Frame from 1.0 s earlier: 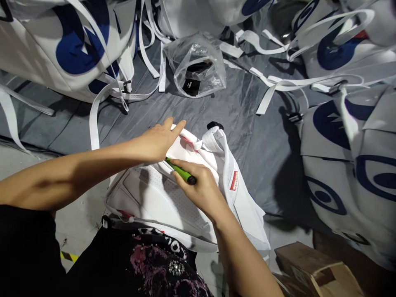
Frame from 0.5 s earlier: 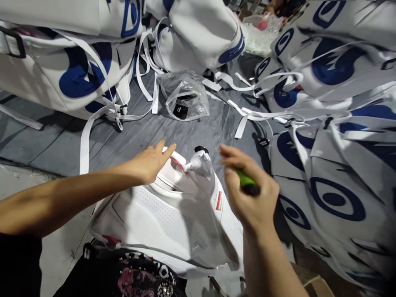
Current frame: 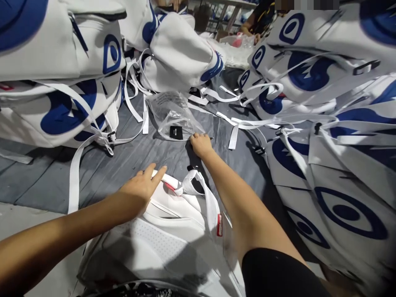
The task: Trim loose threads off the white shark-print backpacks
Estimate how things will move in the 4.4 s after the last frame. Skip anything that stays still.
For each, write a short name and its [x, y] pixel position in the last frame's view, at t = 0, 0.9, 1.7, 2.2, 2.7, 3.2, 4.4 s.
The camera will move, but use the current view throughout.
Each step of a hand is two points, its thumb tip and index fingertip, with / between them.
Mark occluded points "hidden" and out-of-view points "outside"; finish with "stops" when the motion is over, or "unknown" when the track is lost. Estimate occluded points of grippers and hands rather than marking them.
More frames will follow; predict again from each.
green lighter: hidden hidden [221, 175] [246, 183] [221, 259] hidden [150, 216]
white shark-print backpack: [164, 241] [156, 258] [159, 253] [160, 261] outside [151, 264] [144, 269]
clear plastic bag of tags: [173, 117] [195, 139] [196, 140] [197, 143] stops
small black tag: hidden hidden hidden [221, 179] [181, 233] [162, 220] hidden
left hand: [144, 195]/[163, 169] [136, 202]/[155, 175] [140, 197]/[157, 170] [152, 196]/[162, 170] [170, 238]/[167, 238] [135, 226]/[127, 189] [135, 225]/[124, 194]
right hand: [193, 142]/[190, 139] [195, 167]/[199, 160] [199, 169]/[199, 166] [226, 176]/[224, 172] [189, 246]/[191, 240] [163, 225]/[155, 217] [139, 217]/[133, 207]

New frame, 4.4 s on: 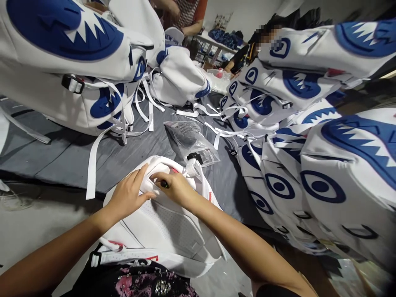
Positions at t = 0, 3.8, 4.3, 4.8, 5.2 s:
green lighter: [164, 184] hidden [217, 224] [188, 236] [222, 232]
white shark-print backpack: [161, 219] outside stops
white shark-print backpack: [353, 177] hidden [155, 197] [172, 198] [168, 199]
right hand: [156, 184]/[150, 178] [195, 272]/[194, 278] [207, 232]/[212, 211] [184, 245]/[184, 235] [207, 230]/[224, 232]

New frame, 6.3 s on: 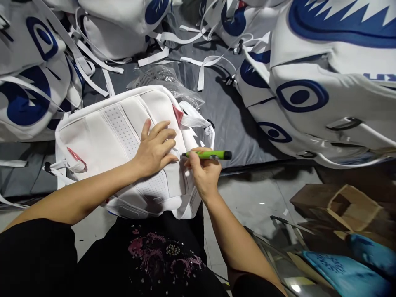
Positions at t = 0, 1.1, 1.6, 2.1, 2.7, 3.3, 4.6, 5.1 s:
green lighter: [207, 155] [200, 148] [200, 147] [196, 147] [219, 283] [165, 206] [182, 164] [167, 142]
white shark-print backpack: [127, 153] [119, 145] [120, 145] [122, 145] [113, 211] [153, 199] [158, 184] [158, 182]
left hand: [180, 156]/[171, 148] [174, 157]/[168, 154] [174, 157]/[168, 153] [174, 158]/[167, 150] [139, 241]/[107, 203] [148, 157]/[154, 120] [161, 151]/[175, 126] [159, 152]/[166, 116]
right hand: [190, 151]/[190, 153] [181, 146]/[182, 151] [181, 145]/[182, 150] [181, 147]/[183, 151] [178, 237]/[190, 237] [156, 192]/[147, 188] [174, 161]/[171, 147] [167, 148]/[169, 135]

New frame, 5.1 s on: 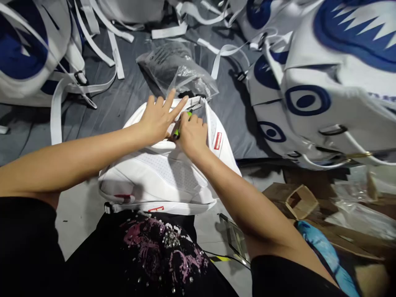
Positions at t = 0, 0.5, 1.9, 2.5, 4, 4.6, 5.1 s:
green lighter: [181, 126] [187, 127] [197, 138] [188, 140] [184, 143] [175, 142] [172, 140]
white shark-print backpack: [167, 165] [173, 161] [172, 158] [169, 158] [172, 160] [177, 164] [177, 162]
left hand: [173, 135]/[189, 97] [168, 131]/[185, 103] [173, 126]/[190, 101] [173, 128]/[190, 102] [173, 128]/[190, 102] [151, 137]/[175, 99] [146, 130]/[174, 102]
right hand: [180, 132]/[185, 119] [185, 134]/[186, 117] [189, 140]/[188, 136] [182, 144]/[177, 141] [179, 144]/[176, 140] [168, 142]/[165, 135] [167, 142]/[165, 135]

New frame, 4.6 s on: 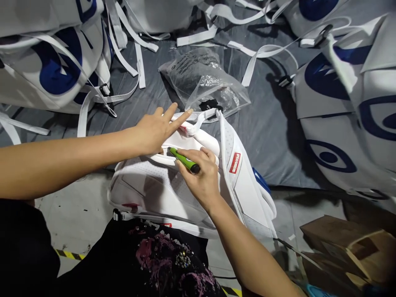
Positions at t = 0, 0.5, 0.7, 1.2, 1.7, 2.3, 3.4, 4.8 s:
green lighter: [184, 160] [181, 159] [183, 161] [174, 158] [172, 159] [168, 156] [249, 135] [253, 127]
white shark-print backpack: [186, 183] [185, 182] [189, 182] [191, 179] [191, 178] [189, 178] [177, 181] [177, 184]
left hand: [161, 150]/[189, 113] [156, 144]/[188, 116] [154, 142]/[188, 117] [154, 140]/[187, 116] [152, 139]/[187, 116] [153, 139]/[185, 118] [151, 138]/[183, 118] [161, 145]/[184, 116]
right hand: [176, 160]/[174, 152] [175, 160]/[173, 152] [177, 160]/[175, 153] [166, 157]/[163, 150] [165, 156]/[162, 151] [163, 154]/[164, 152] [227, 129]/[226, 122] [230, 125]/[228, 126]

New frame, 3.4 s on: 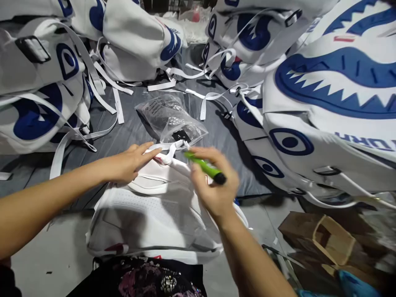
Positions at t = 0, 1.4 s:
green lighter: [206, 167] [209, 159]
left hand: [133, 170]/[160, 150] [143, 176]/[160, 149]

